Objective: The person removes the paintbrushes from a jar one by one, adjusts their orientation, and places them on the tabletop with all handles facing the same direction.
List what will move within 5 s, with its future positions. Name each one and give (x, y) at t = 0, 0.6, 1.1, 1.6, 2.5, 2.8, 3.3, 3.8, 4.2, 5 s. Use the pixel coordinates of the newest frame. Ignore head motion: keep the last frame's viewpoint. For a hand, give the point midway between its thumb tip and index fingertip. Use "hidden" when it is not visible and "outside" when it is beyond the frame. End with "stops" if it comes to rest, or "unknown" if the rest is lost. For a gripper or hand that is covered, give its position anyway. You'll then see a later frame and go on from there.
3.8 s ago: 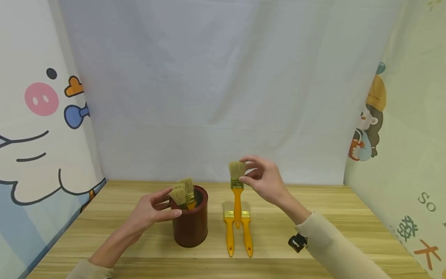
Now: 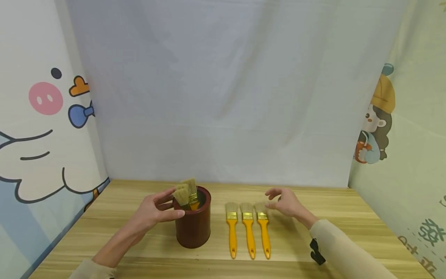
narrow yellow-handled paintbrush: (183, 198) (183, 198) (183, 198) (183, 198) (181, 199) (182, 199) (185, 199) (186, 199) (192, 195) (201, 173)
right hand: (260, 197) (246, 188) (218, 189) (195, 192) (183, 195) (183, 194) (185, 193) (186, 190) (189, 178) (199, 150)

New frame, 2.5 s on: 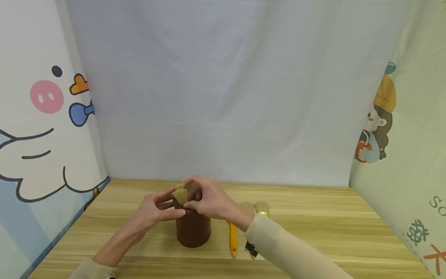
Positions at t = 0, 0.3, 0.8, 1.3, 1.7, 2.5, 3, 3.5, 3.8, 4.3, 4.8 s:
narrow yellow-handled paintbrush: (183, 198) (184, 198) (186, 198) (187, 198) (193, 194) (202, 172) (223, 168) (243, 189) (257, 197) (276, 210) (280, 219)
right hand: (184, 194) (184, 193) (186, 192) (188, 189) (190, 177) (201, 149) (221, 145) (239, 165) (252, 173) (270, 185) (273, 194)

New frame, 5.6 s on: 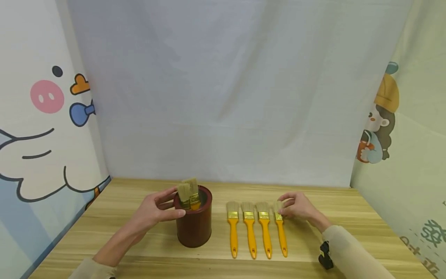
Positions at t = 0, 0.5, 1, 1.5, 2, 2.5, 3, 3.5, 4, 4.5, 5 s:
right hand: (272, 203) (271, 205) (271, 205) (272, 205) (269, 195) (249, 189) (223, 191) (200, 190) (190, 193) (185, 191) (183, 194)

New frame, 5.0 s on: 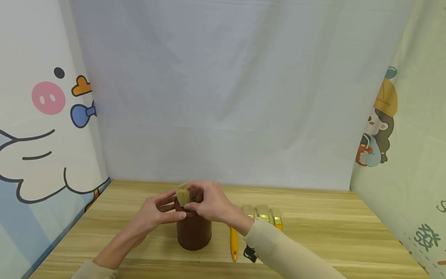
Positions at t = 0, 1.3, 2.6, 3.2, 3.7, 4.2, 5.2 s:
narrow yellow-handled paintbrush: (183, 201) (185, 201) (199, 174) (230, 175) (263, 198) (288, 215) (294, 232)
right hand: (184, 196) (185, 186) (201, 148) (229, 151) (257, 173) (279, 190) (285, 208)

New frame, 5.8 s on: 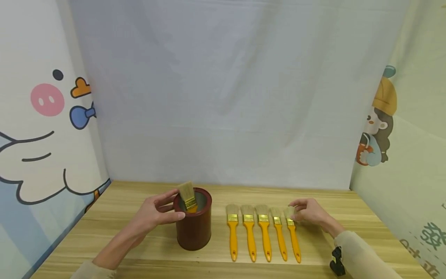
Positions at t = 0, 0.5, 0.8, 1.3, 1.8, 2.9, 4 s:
narrow yellow-handled paintbrush: (293, 231) (293, 231) (293, 231) (289, 221) stops
right hand: (284, 209) (284, 208) (284, 208) (284, 208) (265, 200) (198, 190) (184, 194)

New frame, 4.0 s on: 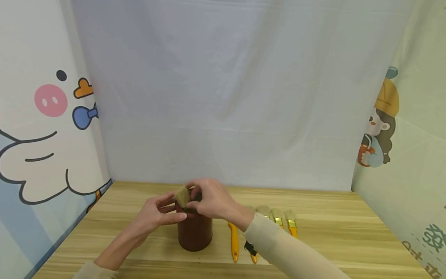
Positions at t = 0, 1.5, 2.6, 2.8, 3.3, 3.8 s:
wide yellow-handled paintbrush: (185, 201) (187, 203) (194, 198) (195, 197) (199, 191) (203, 177)
right hand: (186, 194) (186, 193) (193, 182) (194, 178) (198, 169) (205, 154)

